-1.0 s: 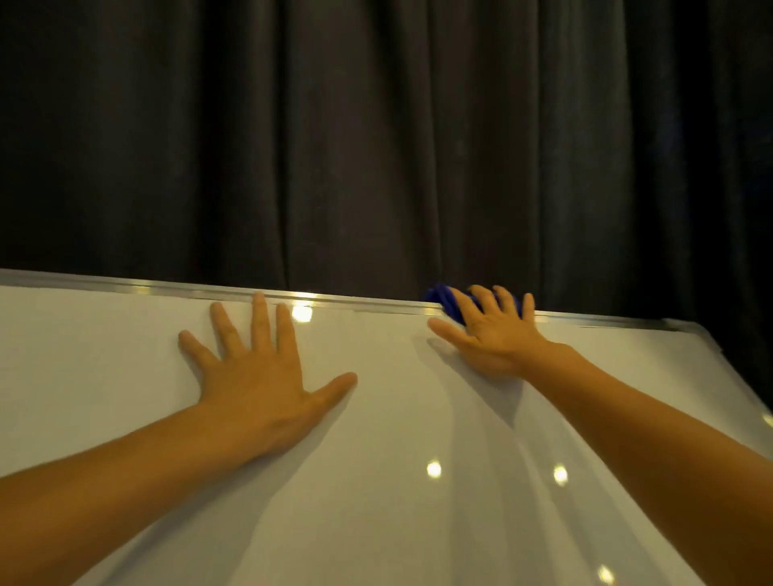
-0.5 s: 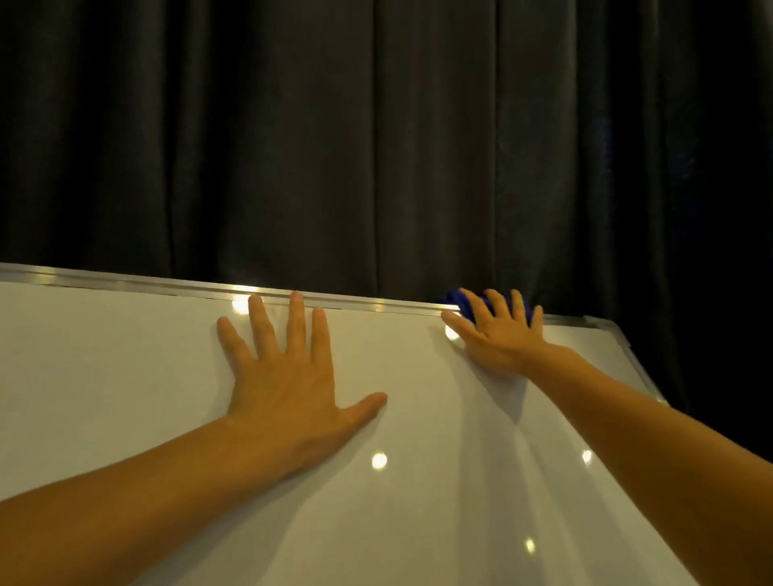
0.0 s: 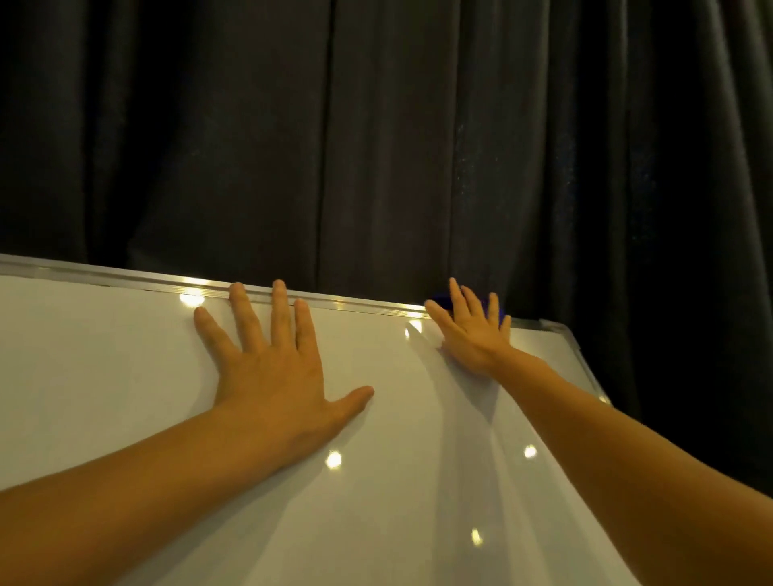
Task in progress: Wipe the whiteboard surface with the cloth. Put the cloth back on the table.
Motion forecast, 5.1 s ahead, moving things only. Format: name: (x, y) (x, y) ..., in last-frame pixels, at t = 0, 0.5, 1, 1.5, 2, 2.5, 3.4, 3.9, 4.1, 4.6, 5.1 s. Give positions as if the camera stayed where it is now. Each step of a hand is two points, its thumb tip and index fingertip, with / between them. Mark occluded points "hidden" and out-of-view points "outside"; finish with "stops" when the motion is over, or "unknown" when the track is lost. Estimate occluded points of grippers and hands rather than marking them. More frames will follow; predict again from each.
blue cloth: (466, 307) (503, 314) (533, 316) (542, 326) (535, 316) (524, 316) (680, 433) outside outside hidden hidden
left hand: (371, 381)/(300, 291) (434, 383)/(358, 303) (520, 376)/(446, 311) (551, 376)/(469, 312) (555, 378)/(472, 313) (550, 375)/(468, 312) (672, 385)/(577, 368) outside outside unknown
right hand: (430, 306)/(453, 280) (469, 323)/(472, 303) (509, 348)/(515, 306) (538, 373)/(539, 328) (537, 323)/(534, 303) (531, 324)/(526, 315) (652, 400)/(650, 401) outside outside unknown

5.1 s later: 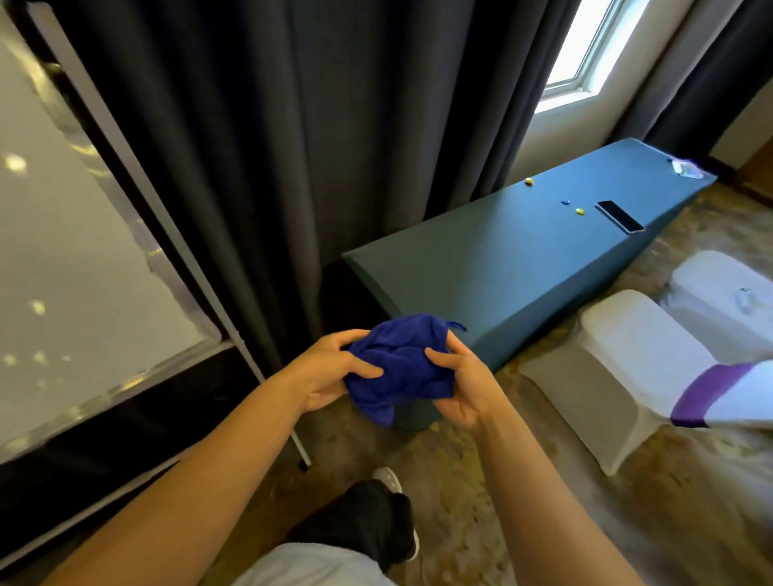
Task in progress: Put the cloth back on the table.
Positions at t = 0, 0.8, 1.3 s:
blue cloth: (402, 362) (448, 319) (447, 314)
left hand: (378, 382)/(385, 343) (438, 322)/(428, 309) (432, 323)/(410, 320)
right hand: (420, 356)/(415, 328) (470, 314)/(456, 294) (465, 289)/(453, 287)

